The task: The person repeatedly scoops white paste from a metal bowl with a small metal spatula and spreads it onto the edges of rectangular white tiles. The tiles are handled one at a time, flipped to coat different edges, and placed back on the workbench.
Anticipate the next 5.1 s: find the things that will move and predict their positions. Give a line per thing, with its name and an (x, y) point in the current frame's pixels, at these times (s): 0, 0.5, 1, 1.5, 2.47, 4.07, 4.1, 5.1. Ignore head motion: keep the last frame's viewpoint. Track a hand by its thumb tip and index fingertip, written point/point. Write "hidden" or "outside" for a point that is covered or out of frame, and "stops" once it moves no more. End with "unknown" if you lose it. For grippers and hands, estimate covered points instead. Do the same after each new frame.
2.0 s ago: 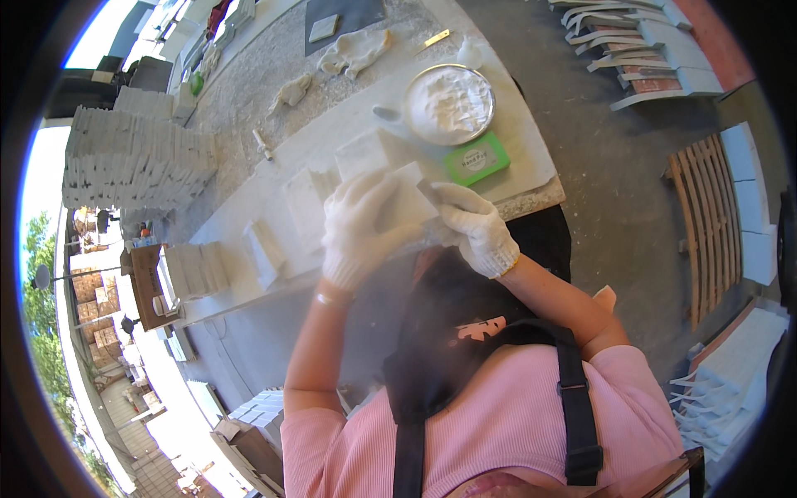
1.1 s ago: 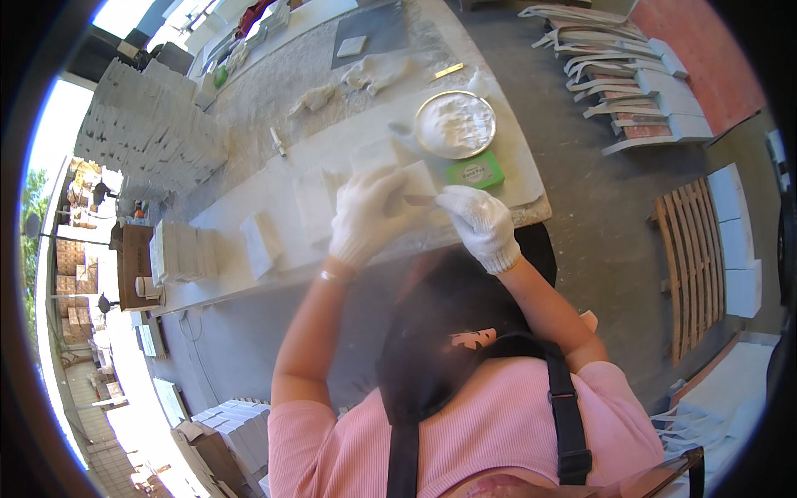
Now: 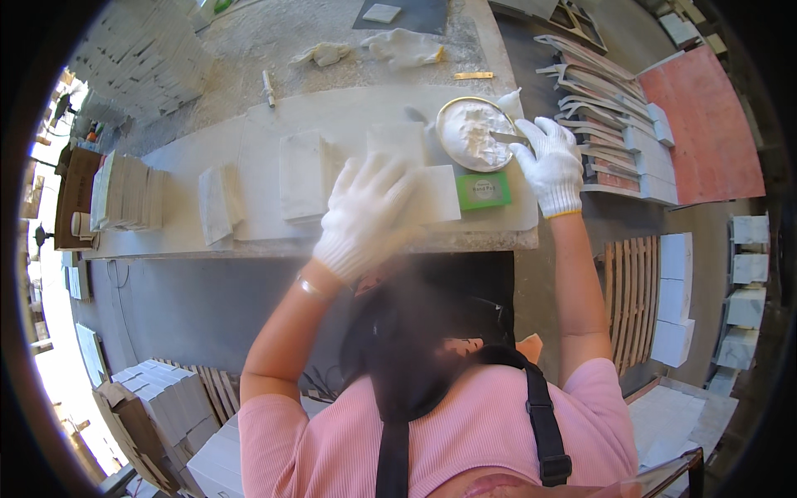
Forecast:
green sanding block: (483, 189) (473, 199) (493, 210) (467, 211) (450, 220) (467, 176) (468, 171) (486, 202)
left hand: (417, 235)/(413, 173) (412, 238)/(419, 174) (415, 237)/(419, 175) (417, 232)/(422, 177) (414, 233)/(428, 178) (432, 230)/(434, 188) (431, 229)/(434, 186) (413, 236)/(422, 178)
right hand: (513, 151)/(517, 128) (476, 221)/(476, 187) (485, 222)/(500, 178) (456, 210)/(476, 166) (445, 232)/(461, 173) (462, 198)/(473, 149) (461, 187)/(473, 141) (477, 220)/(485, 179)

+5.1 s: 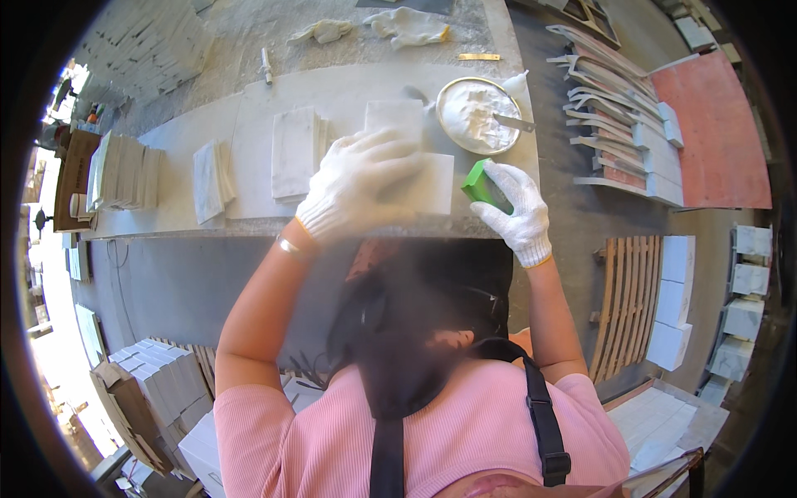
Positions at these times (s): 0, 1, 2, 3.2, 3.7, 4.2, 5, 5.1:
white marble tile: (413, 186) (410, 183) (433, 198) (473, 262) (483, 247) (496, 245) (497, 239) (476, 230)
left hand: (406, 219)/(418, 158) (404, 218)/(416, 157) (432, 236)/(430, 160) (468, 248)/(471, 233) (471, 225)/(479, 220) (471, 226)/(480, 221) (470, 265)/(469, 234) (436, 257)/(437, 225)
right hand: (475, 206)/(486, 163) (461, 220)/(462, 177) (467, 205)/(452, 195) (509, 242)/(497, 226) (516, 276)/(498, 265) (513, 269)/(504, 248) (505, 279)/(496, 247) (497, 280)/(489, 248)

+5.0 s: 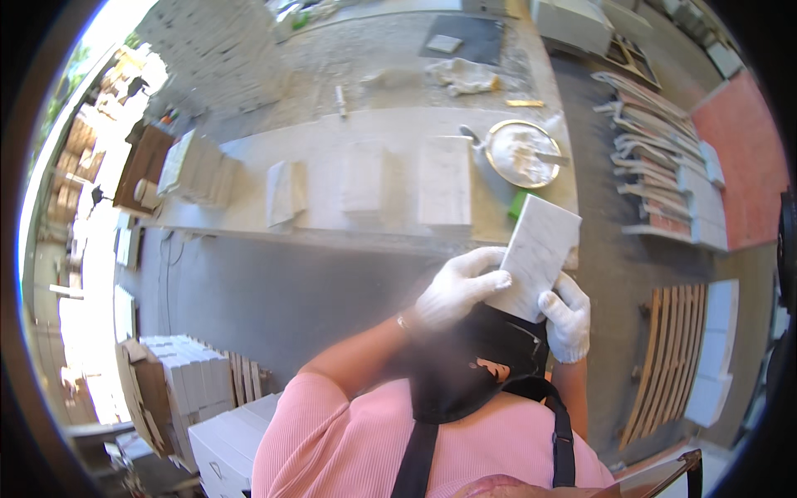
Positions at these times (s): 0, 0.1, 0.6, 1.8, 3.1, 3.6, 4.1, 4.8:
white marble tile: (534, 258) (515, 248) (355, 176) (362, 176) (362, 176) (362, 176) hidden hidden
white marble tile: (445, 181) (445, 181) (445, 181) (445, 181) (474, 275) (403, 217) (358, 172) (357, 172)
white marble tile: hidden hidden hidden hidden (450, 179) (450, 179) (450, 179) (448, 217)
left hand: (508, 276)/(510, 253) (478, 263)/(482, 242) (332, 177)/(337, 175) (399, 196)/(403, 182) (453, 301)/(458, 282) (385, 235)/(389, 225) (346, 185)/(336, 176) (412, 250)/(424, 247)
right hand: (541, 297)/(535, 270) (533, 297)/(528, 270) (538, 293)/(533, 271) (488, 240)/(484, 207) (501, 253)/(501, 239) (536, 225)/(530, 215) (501, 238)/(498, 217) (492, 260)/(479, 253)

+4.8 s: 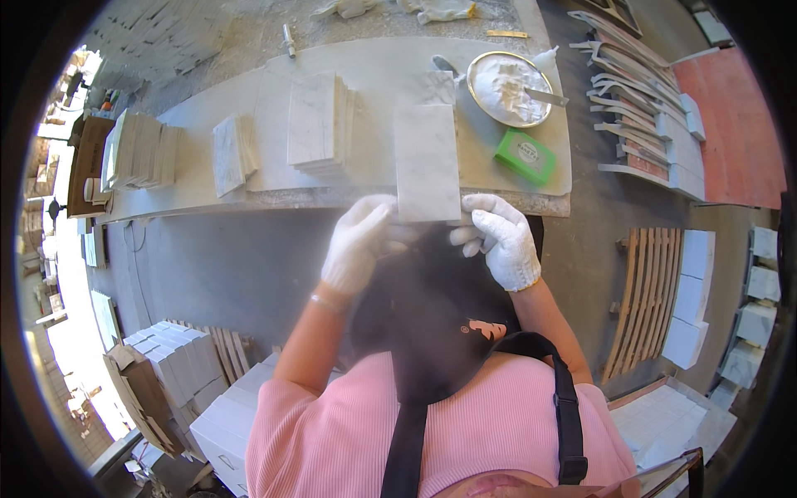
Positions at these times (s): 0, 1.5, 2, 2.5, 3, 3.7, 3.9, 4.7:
white marble tile: (427, 163) (393, 200) (328, 132) (318, 127) stops
gray-veined marble tile: (427, 87) (427, 87) (427, 87) (427, 87) (421, 153) (220, 160) (229, 155) (226, 155)
left hand: (387, 205)/(399, 198) (371, 181)/(373, 164) (303, 101)/(296, 95) (386, 170)/(381, 144) (401, 179)/(400, 180) (199, 179)/(208, 174) (210, 172)/(218, 170) (417, 182)/(398, 142)
right hand: (480, 211)/(463, 201) (503, 170)/(487, 176) (489, 183)/(477, 182) (463, 189)/(465, 157) (464, 208)/(453, 197) (474, 219)/(460, 207) (484, 213)/(471, 202) (465, 197)/(468, 161)

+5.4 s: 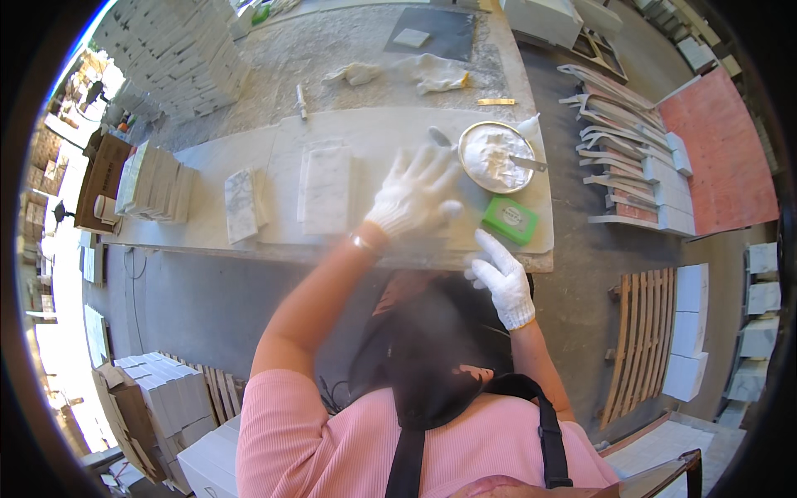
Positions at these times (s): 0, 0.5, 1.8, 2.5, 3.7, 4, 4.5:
white marble tile: (425, 197) (425, 197) (426, 236) (432, 262) (451, 298) (429, 279) (394, 270)
left hand: (455, 208)/(454, 168) (395, 253)/(386, 225) (390, 270)/(409, 259) (421, 284)/(423, 271) (444, 314)/(443, 291) (419, 285)/(425, 266) (385, 274)/(396, 250)
right hand: (475, 265)/(477, 238) (456, 261)/(457, 228) (447, 284)/(468, 234) (451, 300)/(449, 290) (443, 276)/(485, 214) (476, 267)/(516, 214) (493, 273)/(511, 227)

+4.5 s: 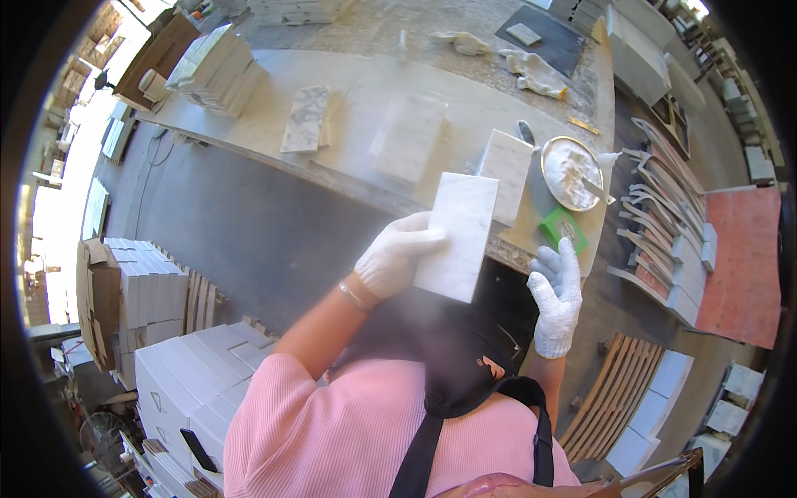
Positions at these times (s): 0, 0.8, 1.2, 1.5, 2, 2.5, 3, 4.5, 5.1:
small metal spatula: (596, 190) (596, 190) (596, 190) (596, 190) (596, 190) (594, 193) (602, 196) (531, 202) (535, 205)
white marble tile: (456, 237) (450, 230) (458, 235) (464, 242) (487, 215) (498, 194) stops
left hand: (444, 237)/(458, 219) (441, 238)/(447, 219) (449, 246)/(452, 224) (454, 250)/(456, 227) (480, 219)/(478, 189) (478, 199)/(479, 162) (477, 240)/(467, 172) (482, 240)/(463, 176) (485, 249)/(477, 177)
right hand: (535, 277)/(563, 242) (528, 281)/(552, 246) (508, 267)/(517, 234) (500, 259)/(485, 229) (598, 237)/(612, 216) (593, 203)/(602, 190) (611, 206)/(612, 196) (547, 215)/(546, 204) (538, 224)/(542, 199)

